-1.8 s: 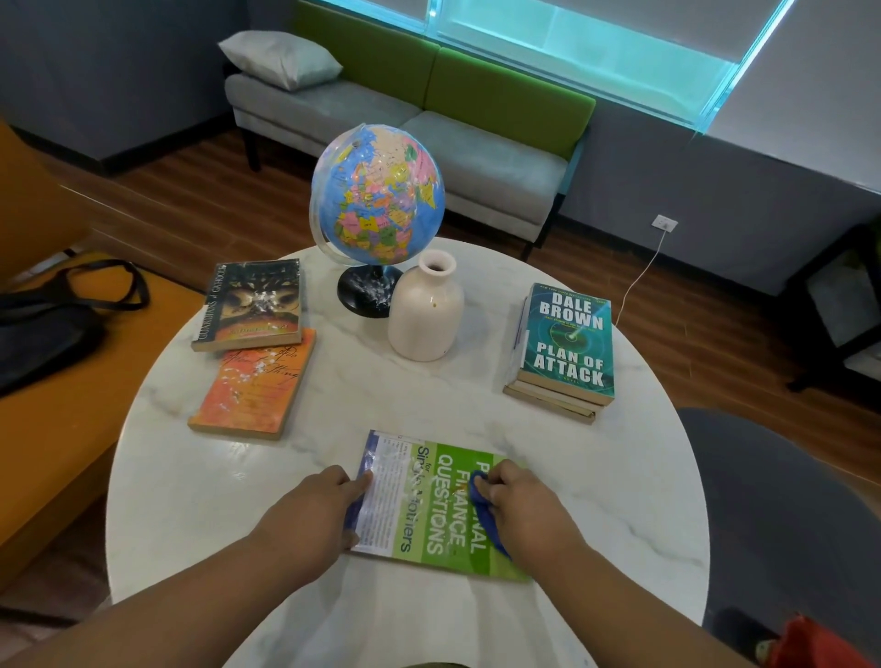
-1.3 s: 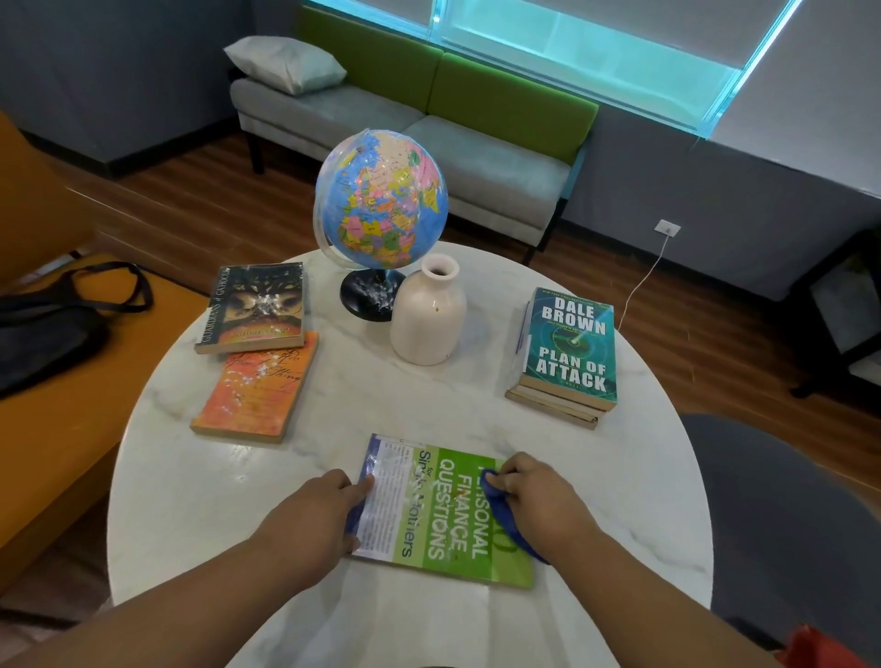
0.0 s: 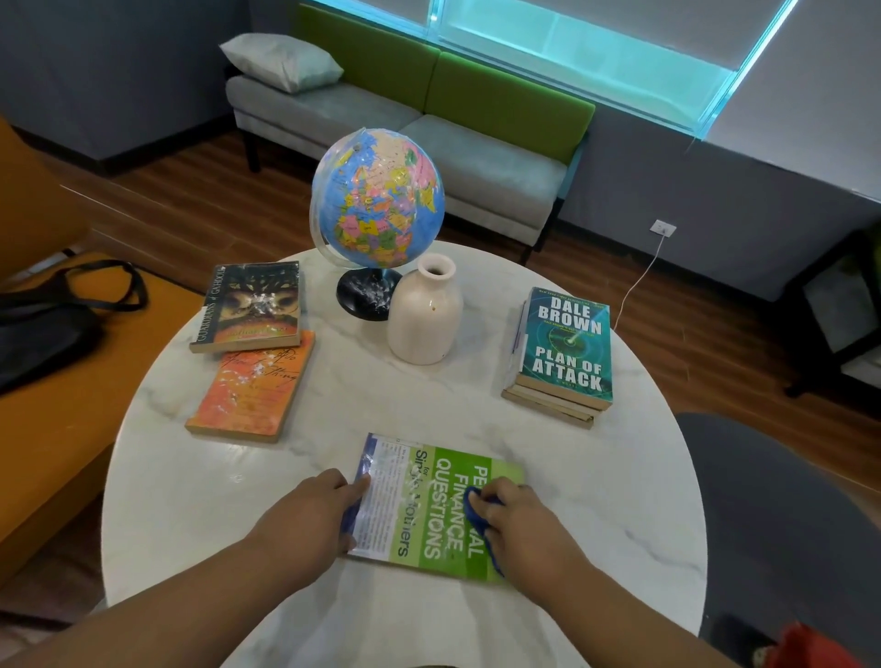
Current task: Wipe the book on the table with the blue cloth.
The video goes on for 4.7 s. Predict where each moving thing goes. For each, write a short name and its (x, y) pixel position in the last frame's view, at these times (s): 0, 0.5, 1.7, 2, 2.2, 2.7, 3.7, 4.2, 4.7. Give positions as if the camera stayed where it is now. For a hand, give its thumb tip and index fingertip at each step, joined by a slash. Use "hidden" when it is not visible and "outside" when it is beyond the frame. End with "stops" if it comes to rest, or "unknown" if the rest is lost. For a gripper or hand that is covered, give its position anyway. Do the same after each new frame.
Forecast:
blue cloth: (476, 516) (480, 526) (522, 549) (522, 508) (518, 504) (475, 528) (481, 526) (477, 502) (465, 479)
left hand: (366, 519)/(375, 452) (364, 521)/(373, 453) (372, 455)/(393, 426) (350, 501)/(370, 493) (351, 528)/(363, 525) (358, 511)/(384, 454) (359, 504)/(383, 454) stops
right hand: (485, 515)/(465, 486) (483, 527)/(469, 501) (521, 558)/(525, 560) (528, 503)/(508, 479) (532, 471)/(512, 453) (479, 501)/(469, 475) (479, 496)/(492, 507) (464, 491)/(478, 493) (473, 478)/(457, 462)

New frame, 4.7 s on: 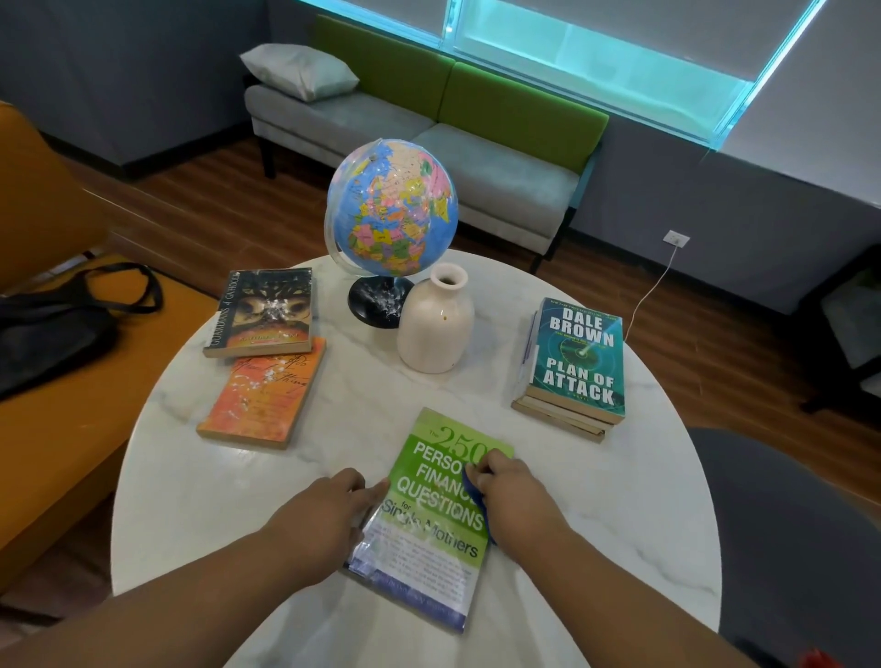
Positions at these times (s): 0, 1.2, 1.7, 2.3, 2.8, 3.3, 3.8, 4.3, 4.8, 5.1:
blue cloth: (474, 492) (486, 535) (484, 512) (465, 522) (464, 511) (463, 503) (452, 492) (458, 517) (460, 566) (464, 546)
left hand: (368, 514)/(392, 461) (368, 515)/(392, 462) (369, 514)/(393, 462) (367, 515)/(393, 462) (367, 513)/(391, 460) (365, 517)/(391, 463) (365, 516)/(391, 462) (366, 515)/(392, 463) (367, 515)/(392, 462) (369, 543)/(392, 465)
right hand: (482, 491)/(465, 473) (479, 502)/(486, 515) (480, 477)/(483, 482) (456, 525)/(457, 521) (471, 493)/(445, 474) (463, 483)/(440, 464) (459, 491)/(428, 469) (450, 513)/(454, 509) (433, 571)/(459, 554) (457, 531)/(463, 547)

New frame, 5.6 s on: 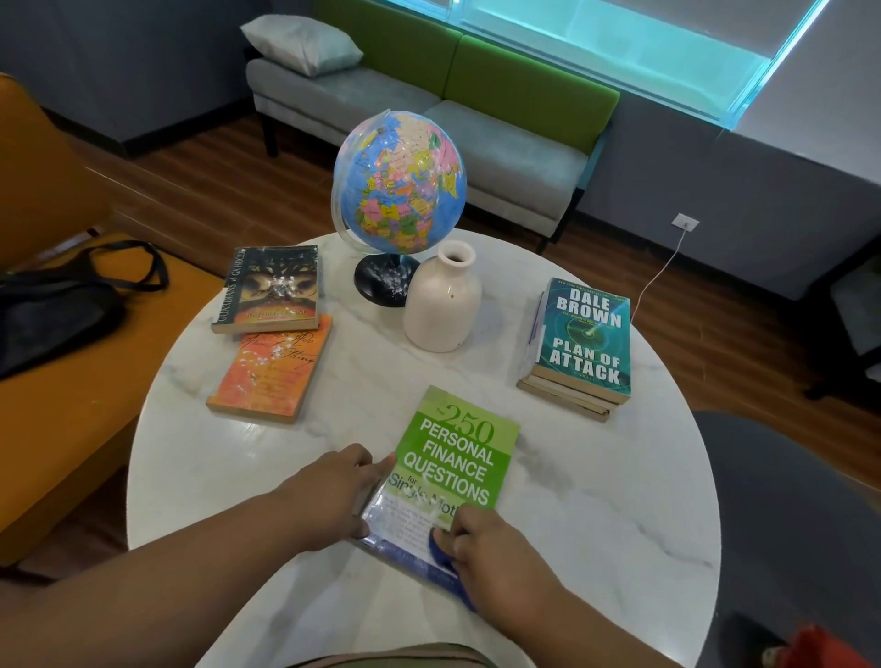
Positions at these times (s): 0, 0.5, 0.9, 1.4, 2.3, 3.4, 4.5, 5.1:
blue cloth: (442, 554) (443, 575) (442, 590) (453, 588) (409, 574) (443, 578) (452, 535) (446, 572)
right hand: (442, 544)/(442, 541) (436, 550)/(437, 550) (439, 565)/(421, 557) (428, 574)/(432, 567) (413, 549)/(386, 540) (429, 551)/(410, 556) (445, 491)/(459, 505) (440, 541)/(424, 531)

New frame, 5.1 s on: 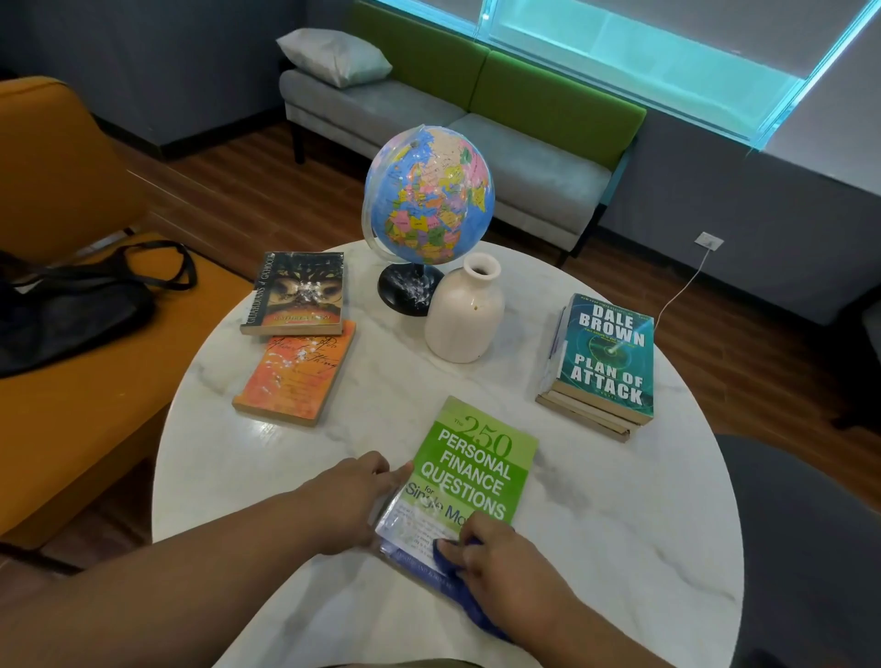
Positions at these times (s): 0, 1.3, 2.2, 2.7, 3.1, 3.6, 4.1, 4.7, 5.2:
blue cloth: (460, 585) (462, 503) (471, 481) (461, 524) (450, 522) (428, 535) (438, 542) (431, 524) (418, 531)
right hand: (455, 554)/(439, 542) (439, 512)/(456, 504) (450, 484)/(453, 476) (449, 479)/(463, 484) (437, 483)/(446, 491) (430, 520)/(409, 511) (421, 530)/(432, 522) (418, 495)/(427, 494) (410, 507)/(404, 496)

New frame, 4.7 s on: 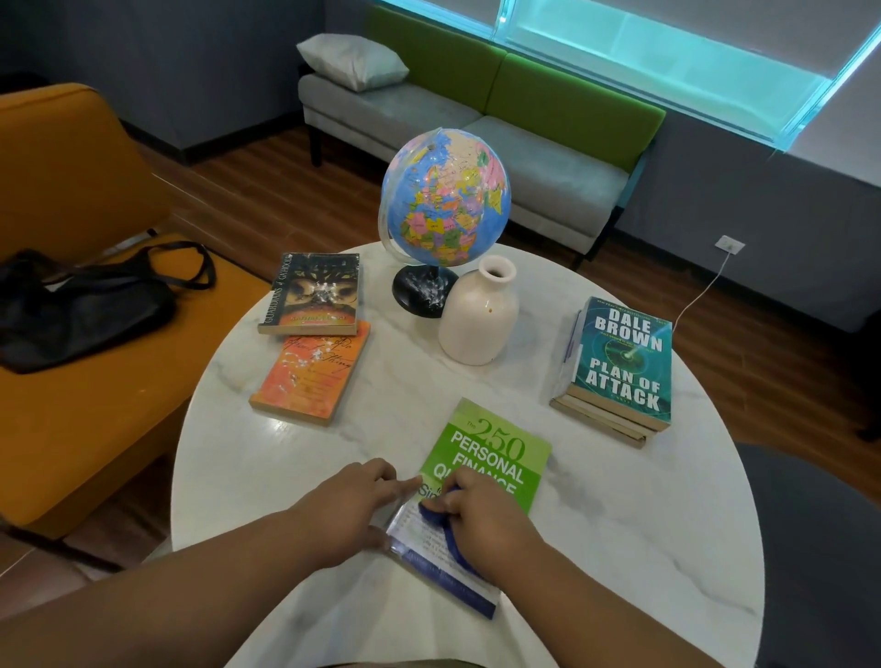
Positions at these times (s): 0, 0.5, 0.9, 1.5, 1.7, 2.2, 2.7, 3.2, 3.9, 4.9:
blue cloth: (443, 528) (430, 534) (428, 529) (448, 569) (498, 551) (510, 526) (434, 537) (423, 519) (434, 498) (505, 511)
right hand: (431, 497)/(440, 497) (423, 509)/(417, 499) (415, 536)/(405, 519) (445, 606)/(417, 596) (483, 552)/(466, 549) (490, 525)/(491, 521) (420, 587)/(398, 564) (410, 559)/(395, 541) (438, 527)/(405, 503) (497, 515)/(478, 506)

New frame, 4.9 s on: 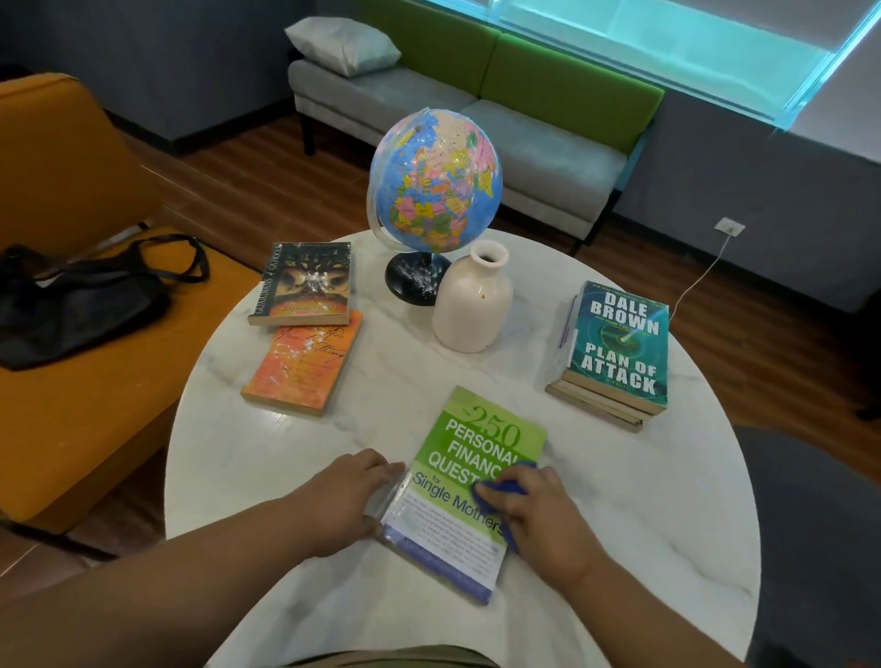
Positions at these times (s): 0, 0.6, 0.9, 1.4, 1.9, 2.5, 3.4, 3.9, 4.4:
green personal finance book: (461, 492) (467, 493) (466, 494) (480, 478) (497, 470) (482, 495) (533, 397) (617, 327) (629, 339)
blue cloth: (500, 497) (523, 500) (519, 474) (451, 524) (459, 466) (485, 473) (559, 573) (615, 486) (649, 430)
left hand: (389, 521)/(406, 450) (389, 520)/(386, 497) (419, 527)/(397, 505) (418, 526)/(418, 501) (429, 472)/(443, 460) (413, 484)/(427, 468) (442, 406)/(460, 387) (528, 373)/(538, 340) (409, 415)/(423, 397)
right hand: (492, 500)/(473, 493) (509, 504)/(505, 497) (510, 451)/(519, 448) (449, 521)/(436, 494) (461, 473)/(437, 443) (494, 481)/(481, 442) (522, 485)/(514, 470) (621, 413)/(620, 389) (653, 383)/(645, 374)

